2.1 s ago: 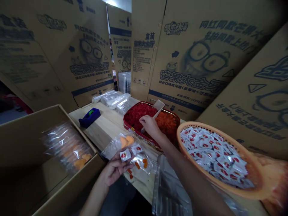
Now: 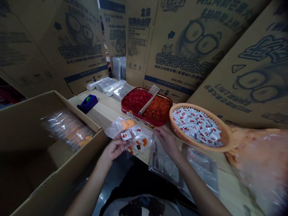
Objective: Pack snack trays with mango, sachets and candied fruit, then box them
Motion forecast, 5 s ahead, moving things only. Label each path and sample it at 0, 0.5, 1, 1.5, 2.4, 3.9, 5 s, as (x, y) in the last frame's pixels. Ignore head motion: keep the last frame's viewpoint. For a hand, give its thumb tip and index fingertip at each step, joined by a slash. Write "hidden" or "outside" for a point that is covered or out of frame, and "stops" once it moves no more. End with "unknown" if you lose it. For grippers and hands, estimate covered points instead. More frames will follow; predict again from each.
filled clear snack tray: (132, 136) (135, 140) (135, 143) (147, 155) (156, 155) (199, 160) (209, 126)
clear plastic tray lid: (164, 158) (164, 158) (167, 157) (156, 154) (156, 155) (199, 160) (218, 129)
clear plastic bag: (113, 129) (113, 129) (113, 129) (113, 129) (113, 129) (147, 123) (159, 157)
orange candied fruit piece: (144, 142) (147, 148) (147, 152) (160, 166) (166, 173) (204, 181) hidden
red candied fruit piece: (138, 147) (140, 153) (139, 158) (144, 161) (157, 169) (189, 170) hidden
left hand: (126, 143)/(126, 128) (128, 148)/(129, 132) (127, 150)/(131, 133) (135, 143)/(144, 142) (147, 151)/(153, 142) (147, 118)/(145, 113) (164, 161)/(154, 155)
right hand: (156, 133)/(153, 130) (165, 134)/(163, 132) (169, 134)/(166, 137) (140, 122)/(141, 122) (163, 140)/(160, 138) (216, 152)/(212, 149) (235, 131)/(231, 125)

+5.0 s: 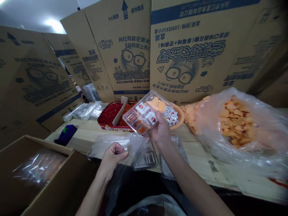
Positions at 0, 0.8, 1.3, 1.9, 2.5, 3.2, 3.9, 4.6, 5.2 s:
filled clear snack tray: (146, 114) (145, 114) (148, 115) (141, 121) (147, 121) (148, 119) (147, 125) (141, 133) (138, 139)
clear plastic tray lid: (146, 114) (145, 114) (148, 115) (141, 121) (147, 121) (148, 119) (147, 125) (141, 133) (138, 139)
clear plastic bag: (131, 153) (132, 157) (131, 161) (128, 168) (137, 162) (140, 161) (130, 166) (130, 173) (127, 169)
left hand: (128, 152)/(122, 152) (130, 156)/(125, 154) (131, 158)/(125, 156) (125, 149)/(120, 150) (134, 159)/(128, 159) (137, 161)/(130, 156) (130, 154)/(125, 153) (128, 151)/(128, 150) (125, 144)/(126, 142)
right hand: (157, 111)/(157, 108) (157, 113)/(155, 111) (158, 116)/(159, 115) (153, 120)/(155, 120) (160, 120)/(158, 118) (161, 122)/(163, 122) (157, 125)/(160, 124) (150, 127)/(152, 124) (144, 130)/(144, 126)

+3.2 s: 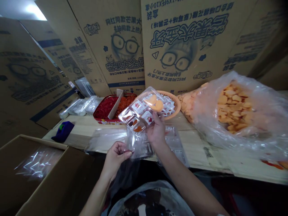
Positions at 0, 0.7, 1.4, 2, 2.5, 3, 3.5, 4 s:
filled clear snack tray: (141, 111) (140, 117) (135, 126) (131, 132) (125, 141) (122, 152) (125, 161) (120, 192)
clear plastic tray lid: (141, 111) (140, 117) (135, 126) (131, 132) (125, 141) (122, 152) (125, 161) (120, 192)
clear plastic bag: (132, 153) (123, 158) (124, 165) (122, 161) (123, 160) (121, 162) (124, 167) (118, 188)
left hand: (131, 153)/(125, 148) (124, 146)/(119, 146) (122, 144)/(122, 143) (118, 137)/(120, 135) (115, 140)/(116, 138) (113, 141)/(116, 136) (115, 150)/(119, 145) (106, 153)/(109, 142)
right hand: (154, 112)/(157, 113) (150, 116)/(153, 115) (143, 118)/(145, 116) (136, 122)/(137, 118) (130, 129)/(132, 121) (128, 136)/(126, 126) (131, 130)/(134, 125) (123, 148)/(120, 148)

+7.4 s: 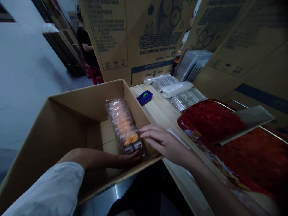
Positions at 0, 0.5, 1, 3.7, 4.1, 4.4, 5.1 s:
filled clear snack tray: (133, 146) (127, 133) hidden hidden hidden hidden hidden
clear plastic tray lid: (133, 146) (127, 133) hidden hidden hidden hidden hidden
clear plastic bag: (133, 146) (127, 133) hidden hidden hidden hidden hidden
left hand: (130, 160)/(139, 161) (129, 146)/(136, 147) unknown
right hand: (148, 138)/(140, 139) (148, 139)/(141, 140) (147, 137)/(141, 139) outside unknown

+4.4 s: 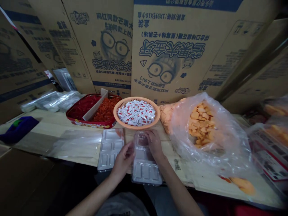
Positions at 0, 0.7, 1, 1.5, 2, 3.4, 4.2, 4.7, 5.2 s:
clear compartment tray: (147, 158) (147, 158) (145, 156) (145, 158) (145, 157) (146, 160) (138, 159) (124, 160) (116, 161)
mango slice: hidden hidden hidden hidden hidden (156, 143) (132, 137) (122, 138) (113, 139)
mango slice: hidden hidden hidden hidden hidden hidden (143, 134) (129, 139) hidden
left hand: (136, 152)/(134, 142) (137, 145)/(135, 147) (137, 146)/(137, 143) (151, 155)/(148, 142) (153, 153)/(150, 141) (152, 155)/(153, 150) (129, 142)/(134, 145) (120, 144)/(121, 144) (111, 151)/(113, 142)
right hand: (147, 133)/(143, 132) (149, 133)/(147, 132) (152, 132)/(149, 130) (201, 124)/(197, 122) (191, 124)/(191, 122) (209, 121)/(204, 118) (145, 129)/(146, 127) (127, 136)/(124, 132) unknown

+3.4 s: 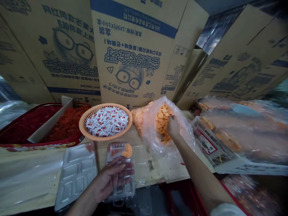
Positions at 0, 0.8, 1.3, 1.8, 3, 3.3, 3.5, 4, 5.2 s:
clear compartment tray: (121, 171) (105, 177) (86, 184) (72, 189) (38, 175) (33, 176) (33, 177) (32, 180) (21, 184)
mango slice: (128, 151) (101, 152) (89, 156) (77, 160) (32, 156) (22, 159) (20, 161) (21, 161) (10, 166)
mango slice: hidden (113, 145) (98, 154) hidden (44, 148) (36, 150) (34, 154) (36, 153) (25, 156)
white and red sachet: hidden hidden hidden hidden (54, 152) (34, 174) (29, 177) (27, 177) (25, 175)
white and red sachet: hidden hidden hidden hidden (59, 138) (42, 154) (49, 147) (52, 158) hidden
left hand: (124, 166)/(126, 159) (96, 159)/(104, 160) (85, 165)/(89, 163) (72, 178)/(77, 164) (33, 189)/(35, 162) (24, 194)/(30, 162) (21, 195)/(28, 164) (20, 197)/(28, 164) (15, 199)/(18, 168)
right hand: (169, 120)/(166, 118) (115, 139)/(116, 137) (96, 152)/(91, 148) unknown

